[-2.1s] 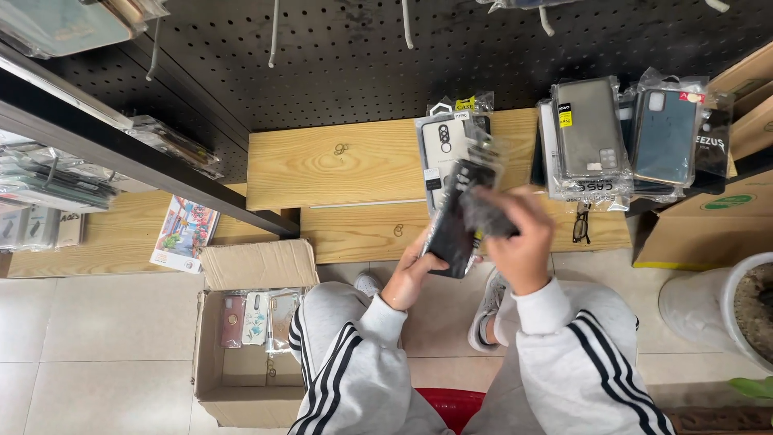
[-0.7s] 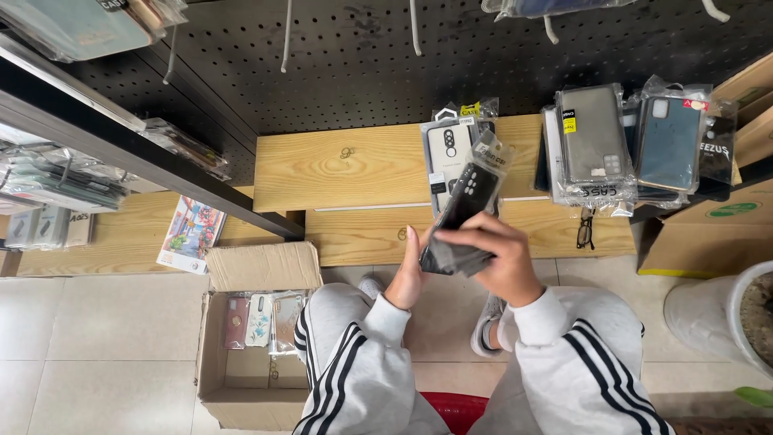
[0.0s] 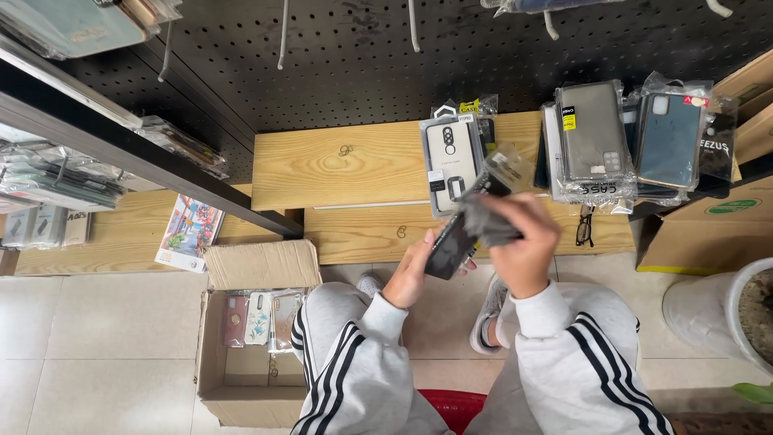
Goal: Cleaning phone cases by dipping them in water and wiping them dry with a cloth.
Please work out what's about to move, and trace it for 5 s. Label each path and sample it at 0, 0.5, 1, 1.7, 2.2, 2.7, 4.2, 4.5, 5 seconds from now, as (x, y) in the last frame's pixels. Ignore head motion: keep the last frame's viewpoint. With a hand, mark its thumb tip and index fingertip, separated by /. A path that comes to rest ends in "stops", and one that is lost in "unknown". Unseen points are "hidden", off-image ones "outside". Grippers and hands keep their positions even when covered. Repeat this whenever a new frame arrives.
black phone case in clear plastic bag: (464, 230) (463, 231) (454, 221) (441, 215) (463, 226) (466, 234) (484, 241) (466, 219) (468, 230)
gray cloth: (490, 222) (502, 216) (497, 216) (488, 229) (525, 202) (510, 219) (536, 202) (487, 232) (491, 228)
left hand: (428, 232)/(464, 228) (432, 236)/(459, 228) (422, 232)/(440, 216) (404, 221)/(430, 220) (429, 232)/(452, 227) (431, 239)/(464, 229) (470, 272)/(484, 235) (450, 248)/(458, 215) (462, 258)/(472, 220)
right hand: (490, 205)/(477, 200) (498, 197)/(489, 193) (490, 199)/(483, 195) (475, 222)/(466, 214) (515, 192)/(512, 183) (501, 203)/(497, 199) (535, 187)/(528, 178) (478, 218)/(469, 208) (492, 211)/(476, 203)

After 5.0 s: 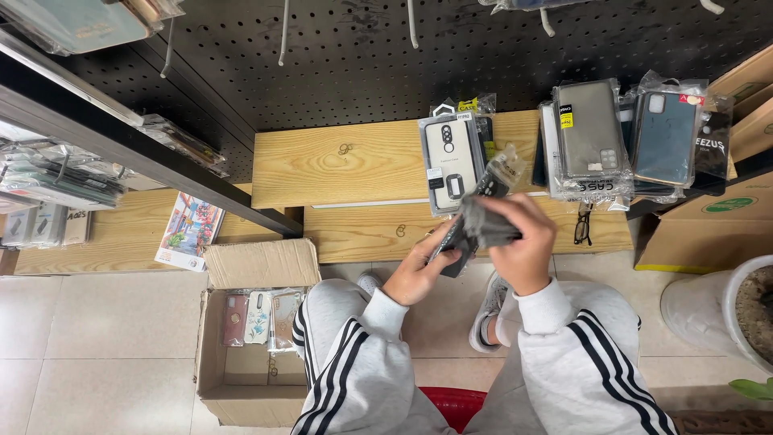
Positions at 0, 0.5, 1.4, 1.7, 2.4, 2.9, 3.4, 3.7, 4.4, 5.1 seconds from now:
black phone case in clear plastic bag: (466, 227) (474, 234) (474, 231) (474, 233) (434, 207) (423, 202) (464, 221) (468, 227) (420, 203) (439, 217)
gray cloth: (489, 225) (513, 207) (510, 210) (516, 206) (478, 240) (467, 241) (524, 198) (519, 201) (465, 248) (501, 212)
left hand: (460, 255)/(470, 218) (465, 259)/(478, 224) (459, 258)/(469, 223) (455, 256)/(464, 224) (416, 235)/(415, 196) (408, 230)/(402, 192) (444, 251)/(451, 216) (452, 257)/(460, 220) (405, 234)/(404, 197) (408, 245)/(417, 226)
right hand: (490, 208)/(475, 200) (513, 195)/(500, 184) (504, 194)/(497, 185) (510, 192)/(504, 183) (473, 231)/(453, 224) (460, 232)/(442, 226) (514, 184)/(516, 175) (512, 187)/(510, 176) (451, 242)/(440, 233) (486, 204)/(485, 193)

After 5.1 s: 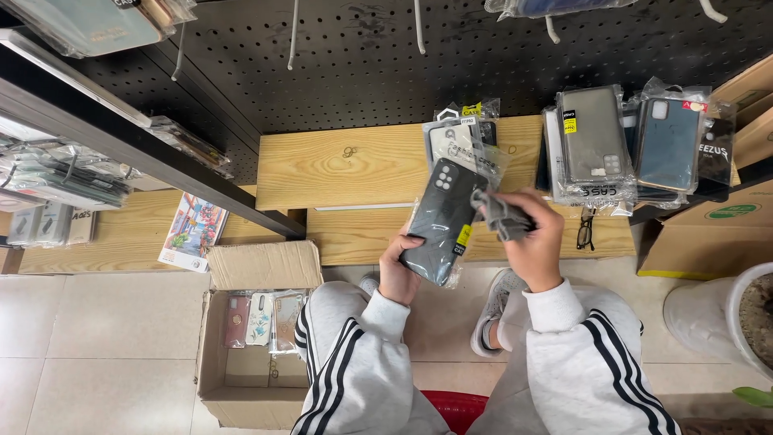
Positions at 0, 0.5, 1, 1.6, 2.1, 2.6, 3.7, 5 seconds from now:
black phone case in clear plastic bag: (442, 220) (432, 211) (467, 233) (428, 209) (425, 206) (451, 214) (445, 209) (445, 226)
gray cloth: (504, 216) (483, 235) (526, 207) (483, 235) (473, 242) (475, 238) (455, 252) (505, 212)
left hand: (411, 247)/(419, 229) (407, 240)/(415, 216) (439, 260)/(455, 230) (408, 238)/(417, 204) (410, 236)/(412, 201) (415, 228)/(443, 212) (400, 224)/(434, 213) (409, 223)/(452, 230)
right hand: (489, 208)/(488, 198) (468, 224)/(458, 218) (514, 193)/(517, 183) (464, 223)/(457, 217) (460, 232)/(448, 226) (470, 221)/(452, 213) (450, 233)/(435, 227) (498, 201)/(493, 193)

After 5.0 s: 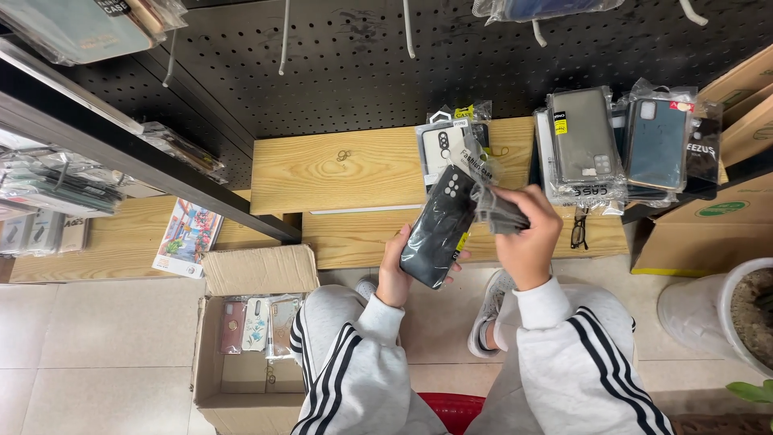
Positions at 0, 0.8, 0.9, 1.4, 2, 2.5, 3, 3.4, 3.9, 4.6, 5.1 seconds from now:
black phone case in clear plastic bag: (441, 226) (460, 236) (457, 226) (458, 199) (412, 195) (475, 231) (479, 233) (472, 239) (470, 228) (462, 228) (454, 222)
gray cloth: (500, 211) (497, 220) (482, 235) (479, 238) (486, 237) (528, 207) (517, 211) (490, 224) (484, 227) (491, 227) (485, 231)
left hand: (405, 224)/(448, 230) (435, 240)/(463, 217) (434, 240)/(456, 215) (435, 243)/(454, 210) (418, 223)/(414, 205) (463, 256)/(473, 248) (462, 261)/(474, 250) (458, 267)/(468, 250) (455, 258)/(459, 222) (436, 232)/(449, 212) (434, 233)/(436, 212)
right hand: (493, 200)/(488, 193) (499, 207)/(487, 202) (473, 223)/(462, 212) (470, 222)/(462, 216) (473, 225)/(463, 218) (521, 189)/(517, 185) (513, 194)/(510, 185) (489, 207)/(475, 198) (478, 215)/(463, 206) (480, 219)/(472, 212) (471, 223)/(463, 214)

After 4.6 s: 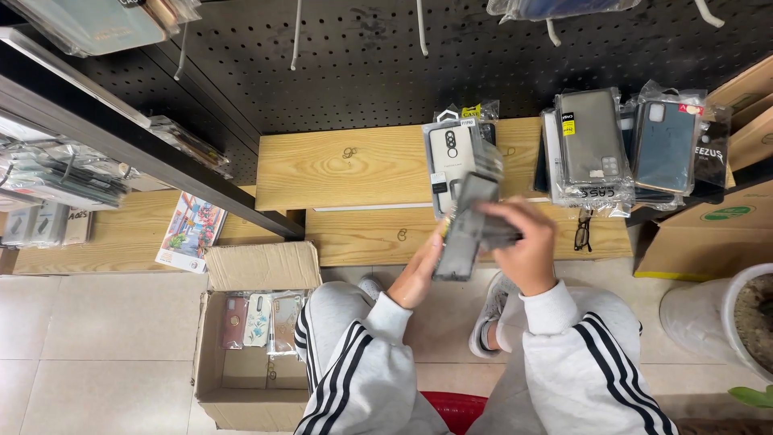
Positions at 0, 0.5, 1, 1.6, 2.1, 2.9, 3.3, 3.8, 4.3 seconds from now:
black phone case in clear plastic bag: (465, 227) (457, 222) (458, 225) (454, 227) (456, 228) (420, 203) (459, 222) (478, 232) (466, 231)
gray cloth: (495, 227) (489, 230) (498, 223) (513, 213) (515, 207) (482, 248) (501, 219) (520, 207) (491, 228)
left hand: (440, 232)/(452, 211) (437, 232)/(439, 211) (442, 237)/(439, 215) (434, 231)/(445, 214) (425, 232)/(432, 216) (401, 211)/(422, 193) (433, 231)/(441, 215) (457, 251)/(478, 241) (444, 223)/(476, 222)
right hand: (484, 219)/(476, 212) (475, 223)/(467, 214) (491, 215)/(482, 207) (493, 205)/(496, 198) (503, 200)/(506, 196) (466, 244)/(457, 236) (498, 209)/(486, 198) (514, 192)/(508, 185) (483, 213)/(473, 206)

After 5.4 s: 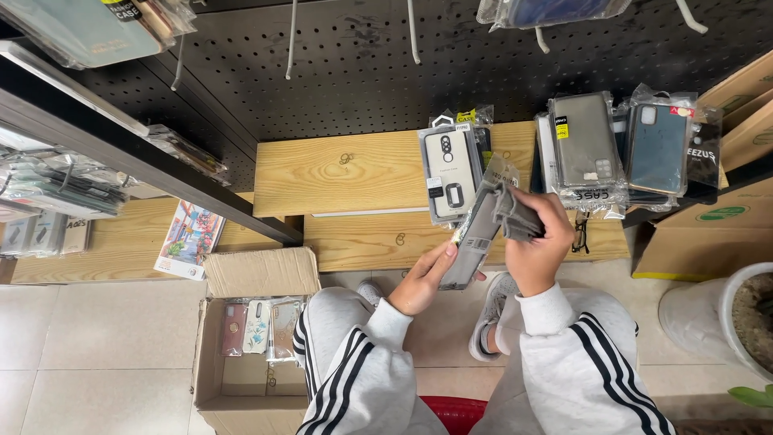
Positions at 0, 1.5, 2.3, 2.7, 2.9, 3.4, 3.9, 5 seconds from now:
black phone case in clear plastic bag: (475, 236) (455, 225) (452, 224) (459, 234) (429, 217) (425, 218) (432, 218) (450, 216)
gray cloth: (517, 215) (474, 251) (466, 250) (498, 226) (456, 260) (468, 254) (486, 234) (495, 229)
left hand: (470, 242)/(482, 235) (408, 228)/(450, 223) (407, 228)/(444, 220) (449, 245)/(451, 225) (413, 230)/(413, 218) (400, 235)/(407, 223) (409, 229)/(433, 222) (453, 244)/(435, 197)
right hand: (508, 198)/(509, 191) (463, 236)/(448, 228) (460, 233)/(441, 227) (491, 212)/(480, 203) (452, 252)/(437, 246) (455, 246)/(445, 239) (475, 226)/(467, 218) (477, 218)/(475, 208)

